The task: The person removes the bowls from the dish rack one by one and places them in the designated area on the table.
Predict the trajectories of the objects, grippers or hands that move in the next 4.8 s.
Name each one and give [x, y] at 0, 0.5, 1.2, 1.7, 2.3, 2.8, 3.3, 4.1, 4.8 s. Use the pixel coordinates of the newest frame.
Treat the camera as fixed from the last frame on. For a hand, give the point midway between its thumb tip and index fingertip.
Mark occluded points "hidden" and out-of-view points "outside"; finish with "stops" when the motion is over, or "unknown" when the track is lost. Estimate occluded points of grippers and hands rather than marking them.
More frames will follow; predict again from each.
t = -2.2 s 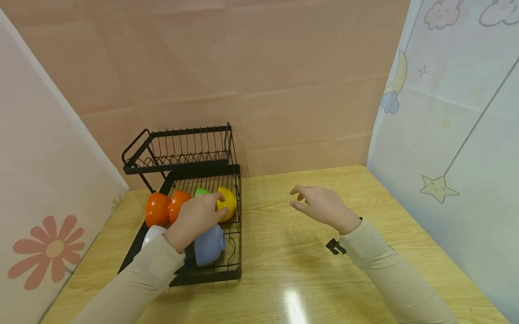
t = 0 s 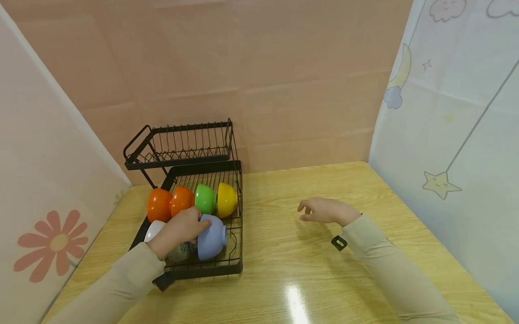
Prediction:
light blue plastic bowl: [212, 238] [213, 237] [214, 233] [244, 187] [263, 180] [264, 188] stops
left hand: [206, 229] [214, 226] [213, 217] [239, 200] [259, 203] stops
right hand: [303, 218] [305, 217] [304, 217] [303, 217] [305, 216] [303, 216] [302, 217] [301, 185] [279, 202]

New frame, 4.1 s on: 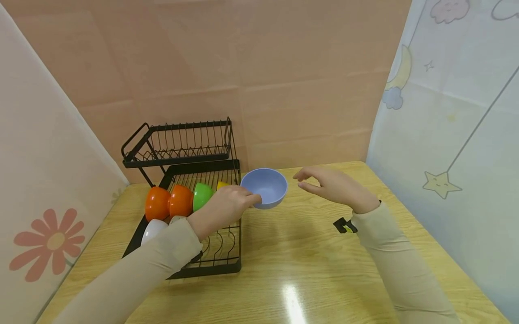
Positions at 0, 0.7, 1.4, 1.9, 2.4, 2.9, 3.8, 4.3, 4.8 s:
right hand: [301, 185] [279, 202] [279, 209] stops

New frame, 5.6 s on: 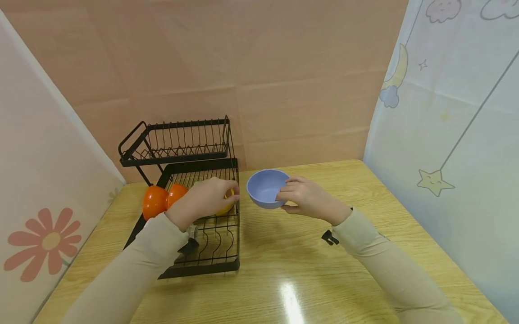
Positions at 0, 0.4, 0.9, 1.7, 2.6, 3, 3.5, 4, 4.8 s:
light blue plastic bowl: [268, 188] [268, 189] [268, 189] [269, 186] [285, 165] [289, 173] [290, 175] stops
left hand: [242, 200] [242, 212] [240, 226] stops
right hand: [285, 207] [284, 208] [283, 208] [284, 204] [294, 180] [295, 186] stops

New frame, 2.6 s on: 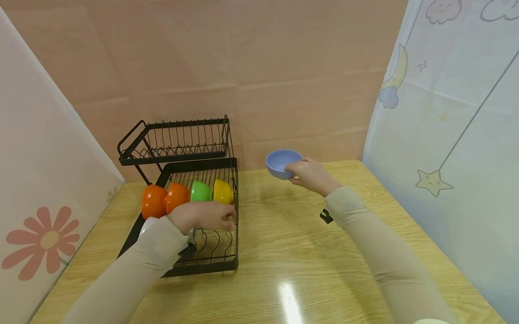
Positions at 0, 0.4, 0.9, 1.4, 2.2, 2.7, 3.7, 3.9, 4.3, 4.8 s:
light blue plastic bowl: [284, 165] [288, 173] [289, 175] [291, 176] stops
right hand: [293, 180] [294, 186] [293, 186] [296, 187] [296, 189] [297, 190] [294, 184] [294, 193] [293, 215] [300, 216]

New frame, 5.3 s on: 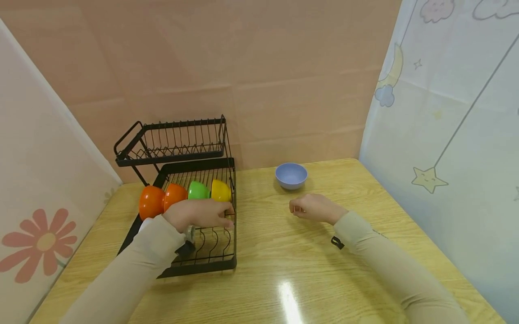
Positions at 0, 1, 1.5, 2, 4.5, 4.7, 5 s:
gray ceramic bowl with blue pattern: [188, 236] [188, 236] [188, 236] [177, 241] [231, 185] [238, 178] [248, 181]
left hand: [237, 222] [177, 210] [177, 222] [177, 218] [237, 197] [246, 199] [252, 205]

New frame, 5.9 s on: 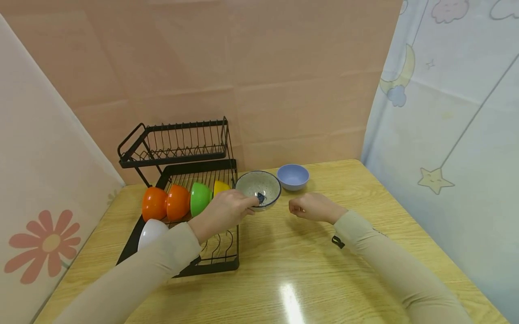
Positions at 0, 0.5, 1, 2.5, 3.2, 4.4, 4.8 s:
right hand: [298, 215] [298, 215] [299, 200] [268, 207] stops

